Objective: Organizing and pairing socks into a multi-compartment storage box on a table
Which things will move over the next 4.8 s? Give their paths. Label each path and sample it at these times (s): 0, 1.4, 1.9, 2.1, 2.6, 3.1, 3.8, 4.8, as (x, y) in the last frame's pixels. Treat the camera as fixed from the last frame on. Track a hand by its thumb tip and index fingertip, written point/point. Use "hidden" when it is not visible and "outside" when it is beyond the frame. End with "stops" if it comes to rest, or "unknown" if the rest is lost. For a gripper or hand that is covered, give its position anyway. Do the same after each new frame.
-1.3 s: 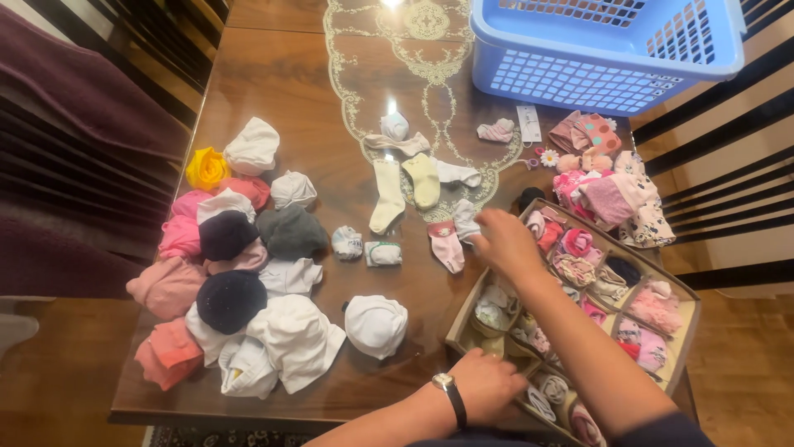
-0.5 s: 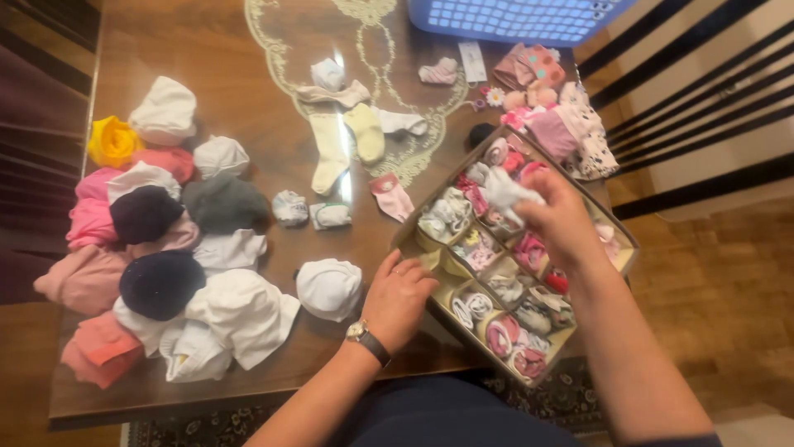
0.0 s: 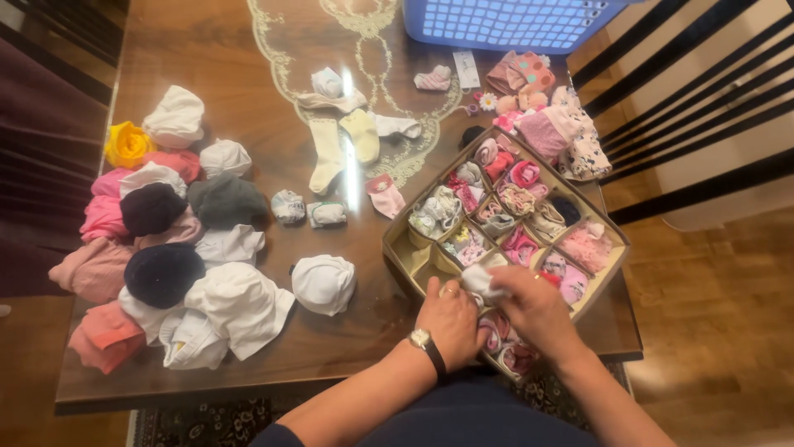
white folded sock pair: (483, 279) (458, 296) hidden hidden hidden (450, 297) hidden hidden
white frilled sock: (397, 127) (397, 127) (397, 127) (397, 127) (397, 127) (397, 127) (384, 105) (286, 164)
left hand: (490, 329)/(466, 306) (491, 349)/(471, 331) (474, 345)/(470, 347) (470, 343)/(468, 347) (461, 336)/(465, 339) (329, 228)/(331, 210) (315, 192)/(319, 184) (279, 165)/(286, 163)
right hand: (490, 298)/(486, 287) (463, 301)/(448, 302) (480, 317)/(470, 308) (462, 309)/(453, 299) (464, 306)/(468, 305) (421, 186)/(420, 171) (391, 98)/(390, 106) (360, 113)/(366, 104)

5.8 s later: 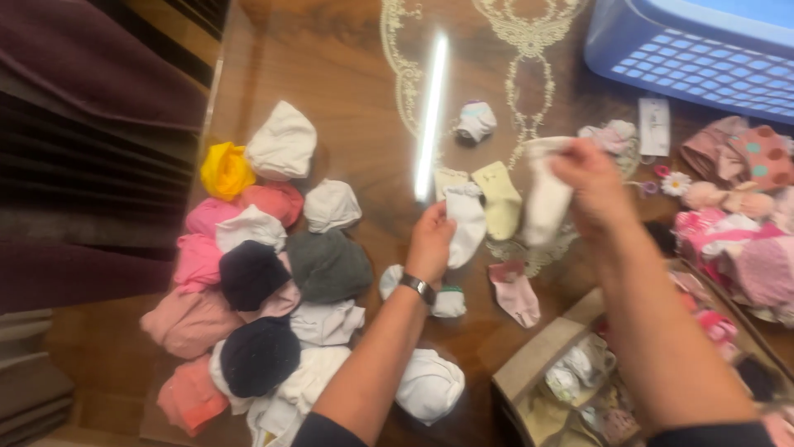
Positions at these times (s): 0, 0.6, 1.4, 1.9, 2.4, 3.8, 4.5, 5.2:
white frilled sock: (465, 223) (457, 209) stops
beige sock: (546, 189) (489, 197) stops
pink sock with dark pink cuff: (514, 293) (514, 293) (482, 279) (464, 223) (442, 195) (448, 206) stops
pink and white striped sock: (608, 137) (608, 137) (608, 137) (608, 137) (544, 194) (510, 206) (520, 207) (520, 207)
grey-white printed sock roll: (392, 282) (392, 282) (392, 282) (392, 282) (392, 282) (405, 291) (409, 299) (481, 387)
white and green sock roll: (448, 302) (448, 302) (448, 302) (448, 302) (448, 302) (448, 302) (466, 290) (517, 349)
left hand: (455, 221)/(454, 202) (434, 205)/(433, 186) (479, 263)/(482, 271) (464, 212)/(456, 206) (482, 213)/(471, 188) (397, 290)/(398, 283) (407, 277)/(400, 279) (497, 351)/(490, 363)
right hand: (548, 161)/(553, 149) (531, 238)/(541, 237) (498, 320)/(498, 303) (617, 147)/(626, 110) (548, 207)/(540, 210) (512, 204)/(514, 186) (472, 298)/(466, 287) (519, 371)/(522, 344)

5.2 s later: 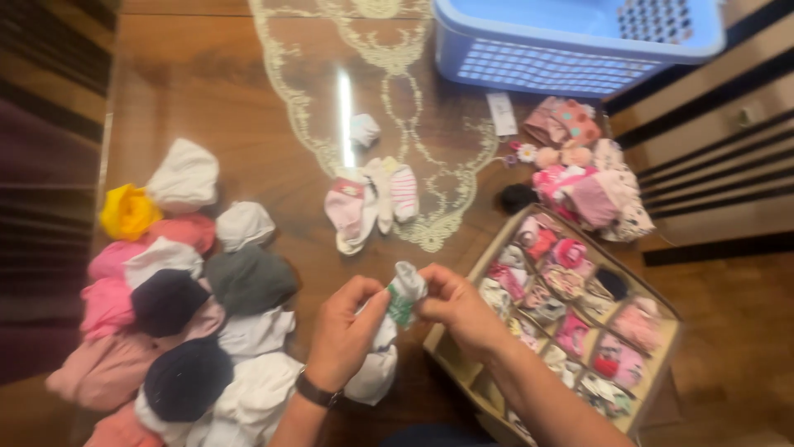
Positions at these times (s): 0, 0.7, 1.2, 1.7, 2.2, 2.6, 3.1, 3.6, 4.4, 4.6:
grey-white printed sock roll: (381, 330) (399, 317) (494, 373) (524, 387) (580, 396) (611, 383) (581, 394) (551, 412) (534, 411) (530, 404)
white and green sock roll: (404, 292) (582, 316) (600, 357) (577, 388) (609, 395) (642, 382) (601, 394) (566, 418) (546, 418) (533, 397)
left hand: (386, 296)/(384, 308) (396, 311)/(393, 295) (487, 374)/(473, 358) (519, 403)/(504, 383) (593, 432)/(582, 403) outside/(528, 408) (543, 440)/(535, 435) (535, 420)/(526, 424) (525, 429)/(524, 425) (525, 429)/(530, 424)
right hand: (414, 312)/(410, 289) (582, 322)/(597, 304) (605, 370)/(626, 365) (584, 408)/(590, 372) (583, 403)/(592, 383) (605, 399)/(624, 369) (579, 400)/(595, 392) (559, 422)/(558, 413) (552, 420)/(542, 412) (558, 407)/(533, 400)

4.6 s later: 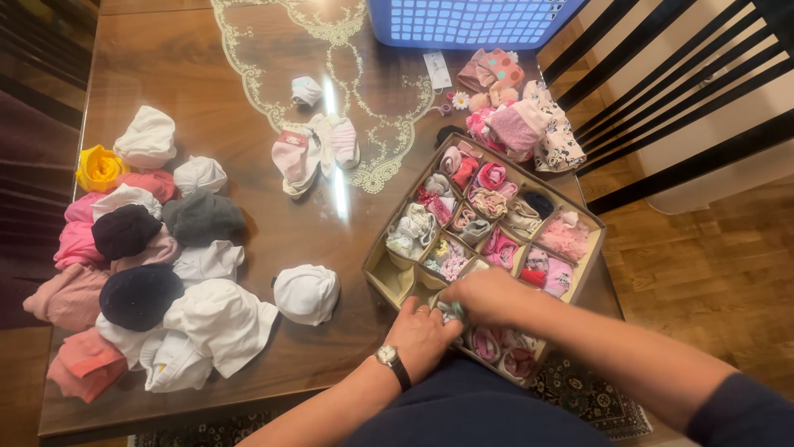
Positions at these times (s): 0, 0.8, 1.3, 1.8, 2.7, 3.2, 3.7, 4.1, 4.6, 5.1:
white and green sock roll: (457, 310) (456, 310) (452, 256) (429, 274) (422, 268) hidden hidden hidden hidden hidden
black sock: (449, 135) (449, 135) (449, 135) (449, 135) (449, 135) (449, 135) (421, 133) (330, 160) (318, 207) (311, 221)
left hand: (442, 332)/(449, 331) (446, 333)/(447, 331) (437, 287)/(434, 267) (442, 301)/(442, 302) (439, 308)/(442, 302) (430, 316)/(444, 293) (354, 232)/(364, 220) (323, 171)/(313, 153) (298, 201)/(307, 211) (274, 202)/(286, 209)
right hand: (470, 310)/(450, 308) (462, 316)/(454, 309) (455, 265)/(444, 254) (437, 277)/(429, 265) (433, 275)/(430, 276) (422, 219)/(413, 224) (419, 136)/(419, 129) (344, 159)/(339, 167) (324, 213)/(327, 195) (341, 211)/(324, 207)

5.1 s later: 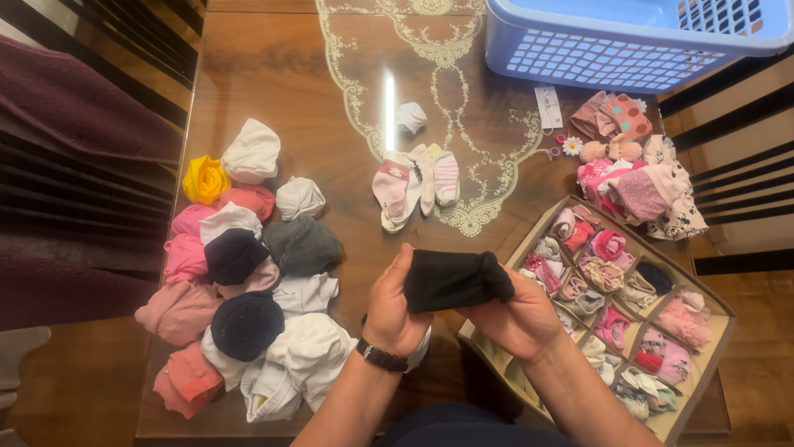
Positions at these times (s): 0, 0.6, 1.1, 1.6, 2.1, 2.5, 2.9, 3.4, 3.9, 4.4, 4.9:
black sock: (454, 279) (473, 302) (632, 317) (668, 263) (636, 259) (639, 263) (642, 267) stops
white sock roll with purple trim: (411, 118) (411, 118) (411, 118) (411, 118) (411, 118) (411, 118) (411, 118) (411, 118) (435, 104) (585, 227) (789, 373)
left hand: (406, 248)/(423, 259) (470, 322)/(471, 315) (606, 305)/(600, 291) (650, 290)/(647, 268) (643, 300)/(638, 276) (635, 311)/(630, 276) (646, 319)/(631, 291) (437, 127)/(429, 116) (428, 116)/(418, 114) (565, 244)/(574, 230) (530, 342)/(526, 341)
right hand: (484, 271)/(464, 263) (486, 311)/(503, 314) (624, 324)/(629, 309) (671, 267)/(690, 254) (657, 267)/(651, 252) (637, 264)/(639, 261) (634, 258)/(627, 254) (608, 231)/(599, 221) (538, 229)/(526, 225) (571, 242)/(577, 203) (793, 366)/(784, 356)

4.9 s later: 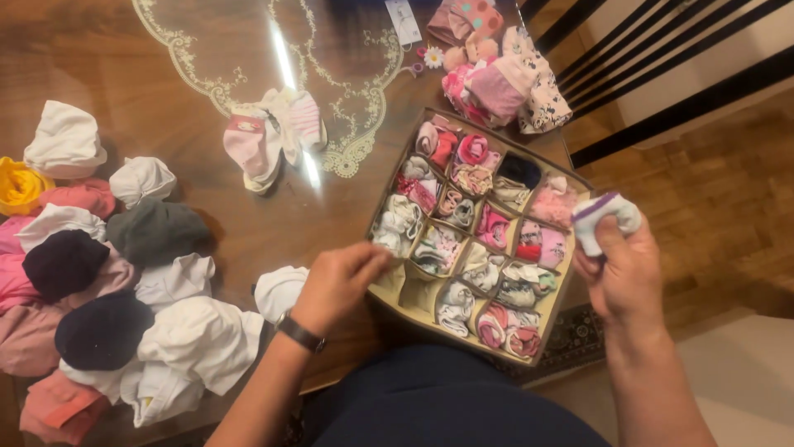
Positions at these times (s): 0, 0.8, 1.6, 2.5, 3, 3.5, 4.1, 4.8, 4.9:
white sock roll with purple trim: (604, 221) (638, 261) (654, 260) (528, 208) (503, 222) hidden hidden (490, 215) (494, 219)
left hand: (388, 262)/(389, 263) (406, 315)/(399, 293) (471, 281)/(471, 273) (522, 252)/(505, 234) (523, 268)/(500, 243) (522, 275)/(503, 245) (518, 271)/(498, 245) (520, 267)/(501, 231) (520, 276)/(507, 237)
right hand: (603, 214)/(599, 208) (647, 251)/(633, 249) (655, 265)/(652, 252) (525, 226)/(534, 208) (508, 234)/(499, 228) (497, 226)/(502, 227) (497, 217)/(498, 219) (495, 219)/(503, 220) (500, 218)/(489, 208)

